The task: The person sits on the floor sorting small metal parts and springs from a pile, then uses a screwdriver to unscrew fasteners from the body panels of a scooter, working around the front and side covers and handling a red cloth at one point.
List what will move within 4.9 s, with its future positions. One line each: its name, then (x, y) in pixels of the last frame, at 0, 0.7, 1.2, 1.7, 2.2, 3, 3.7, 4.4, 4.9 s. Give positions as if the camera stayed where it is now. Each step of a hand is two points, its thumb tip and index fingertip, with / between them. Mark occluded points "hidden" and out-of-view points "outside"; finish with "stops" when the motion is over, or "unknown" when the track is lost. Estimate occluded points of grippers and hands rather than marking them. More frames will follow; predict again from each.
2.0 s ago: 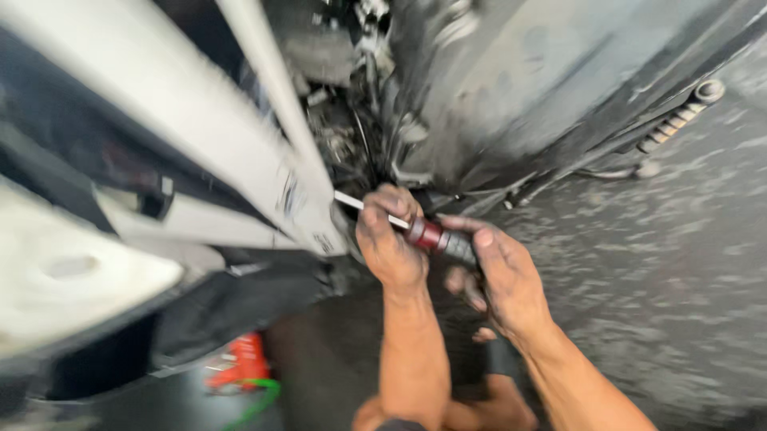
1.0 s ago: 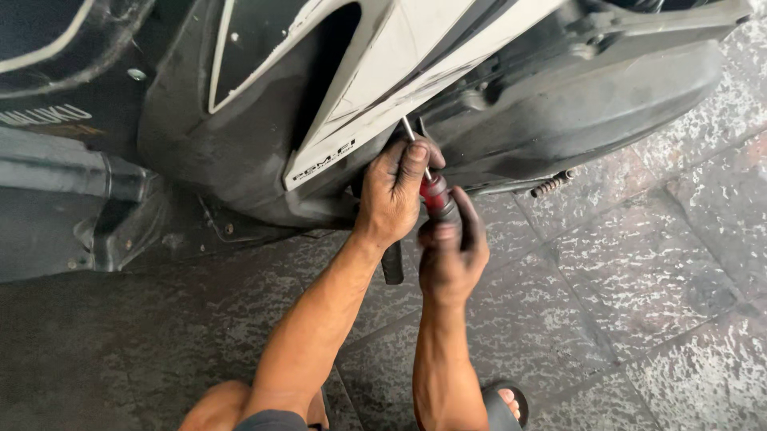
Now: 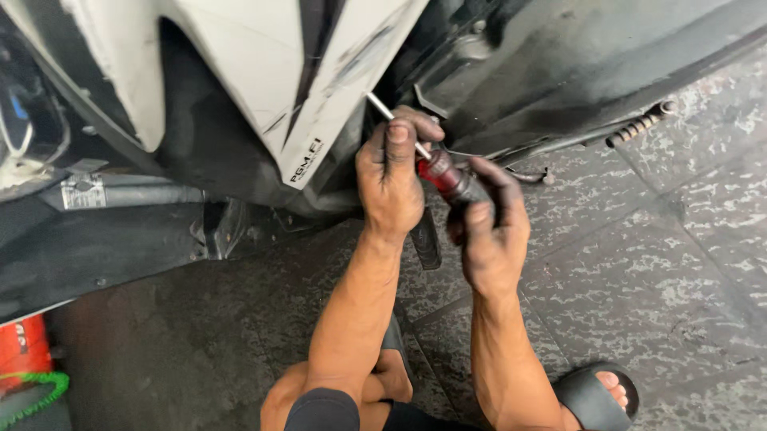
red and black handled screwdriver: (436, 168) (477, 149) (519, 126) (649, 165) (626, 207) outside (609, 219) (491, 212) (469, 229)
left hand: (398, 128)/(433, 137) (446, 114)/(476, 112) (491, 93)/(520, 92) (603, 204)/(605, 66) (592, 317)/(624, 113) (698, 185)/(701, 161) outside (399, 228)/(396, 252) (400, 227)/(393, 246)
right hand: (468, 203)/(474, 168) (475, 165)/(507, 149) (511, 141)/(544, 130) (595, 176)/(610, 159) (592, 198)/(609, 138) (699, 172)/(729, 168) (607, 136)/(656, 124) (468, 225)/(473, 217) (458, 246)/(454, 239)

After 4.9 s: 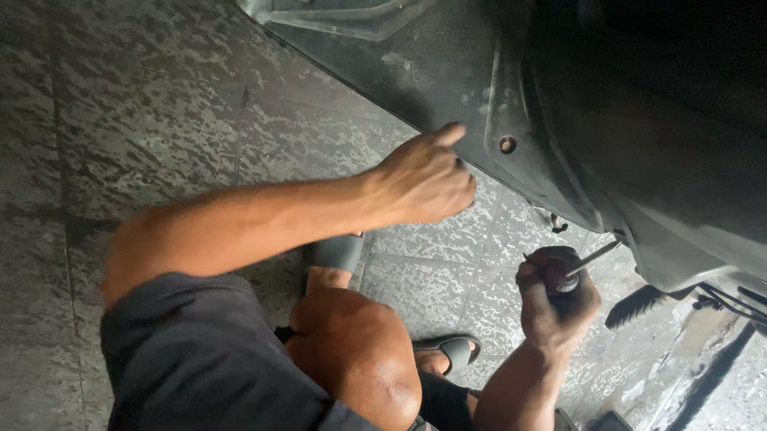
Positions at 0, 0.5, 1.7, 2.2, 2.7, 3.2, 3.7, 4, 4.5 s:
red and black handled screwdriver: (564, 275) (489, 243) outside hidden hidden hidden hidden hidden hidden
left hand: (456, 187)/(430, 194) (456, 238)/(454, 233) unknown
right hand: (528, 267)/(534, 263) (461, 241)/(468, 237) outside unknown

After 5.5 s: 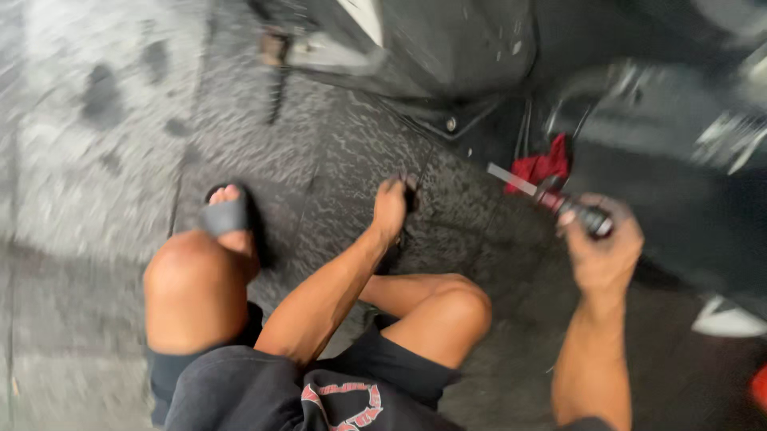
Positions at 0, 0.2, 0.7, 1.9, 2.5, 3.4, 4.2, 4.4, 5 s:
red and black handled screwdriver: (550, 200) (528, 193) (513, 192) (507, 167) (495, 172) (497, 158) stops
small metal screw: hidden (480, 154) (458, 155) (457, 155) hidden hidden (451, 151) (445, 148) hidden
left hand: (404, 178)/(416, 185) (436, 155)/(422, 145) (428, 133)/(407, 164) (427, 137)/(414, 148) (454, 176)/(450, 155) (492, 180)/(505, 139) (416, 133)/(442, 109) (413, 136)/(438, 116) (429, 138)/(445, 128)
right hand: (568, 215)/(580, 205) (546, 208)/(560, 207) (525, 209)/(546, 206) (525, 185)/(546, 158) (523, 189)/(547, 184) (512, 173)/(529, 159) (515, 174)/(529, 148) (522, 167)/(537, 155) (532, 165)/(545, 150)

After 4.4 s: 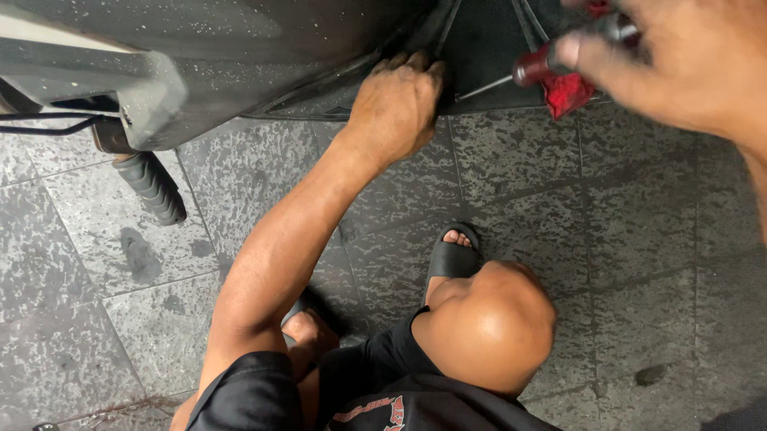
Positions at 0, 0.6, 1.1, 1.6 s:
red and black handled screwdriver: (535, 67) (542, 62) (586, 51) (634, 55)
small metal screw: (457, 99) hidden hidden (527, 70)
left hand: (423, 112)/(437, 71) (443, 102)/(455, 79) (489, 82)/(491, 71) (491, 89)/(494, 77)
right hand: (573, 51)/(588, 21) (590, 39)/(598, 7) (616, 53)/(626, 33) (613, 61)/(626, 39)

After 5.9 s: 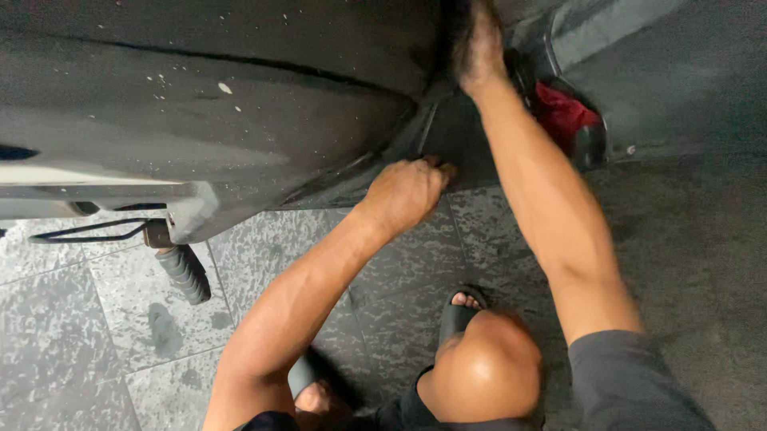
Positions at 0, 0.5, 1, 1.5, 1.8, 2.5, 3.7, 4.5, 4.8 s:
left hand: (436, 186)/(451, 170) (424, 199)/(436, 173) (449, 200)/(440, 181) (451, 205)/(440, 180) (453, 207)/(441, 180) (450, 206)/(439, 187) (430, 209)/(418, 191) (437, 210)/(423, 200) (440, 201)/(425, 193)

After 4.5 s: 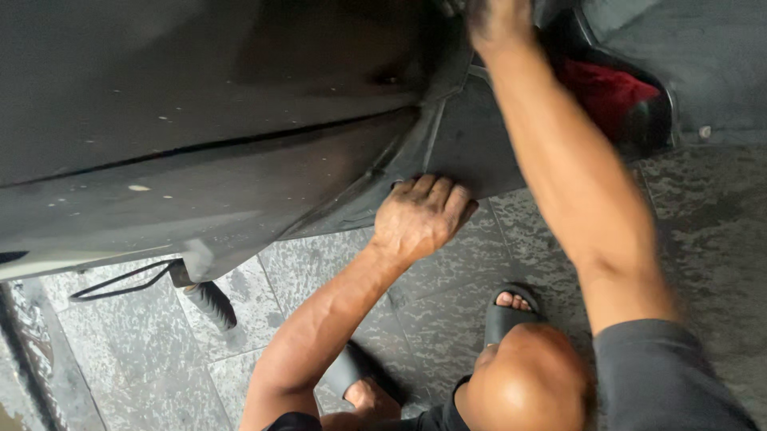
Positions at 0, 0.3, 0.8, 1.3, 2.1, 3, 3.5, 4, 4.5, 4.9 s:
red and black handled screwdriver: (568, 88) (568, 88) (568, 88) (568, 88) (582, 76) (592, 201) (536, 248) (543, 245) (629, 253) (623, 255)
small metal screw: hidden hidden hidden hidden hidden hidden (501, 213) (520, 217) (537, 221) (533, 220)
left hand: (474, 207)/(457, 198) (477, 197)/(460, 190) (475, 199)/(469, 185) (481, 187)/(474, 179) (481, 170)/(491, 139) (492, 192)/(494, 192) (482, 205)/(517, 200) (532, 220)/(540, 224) (513, 211)/(527, 218) (516, 214)/(536, 217)

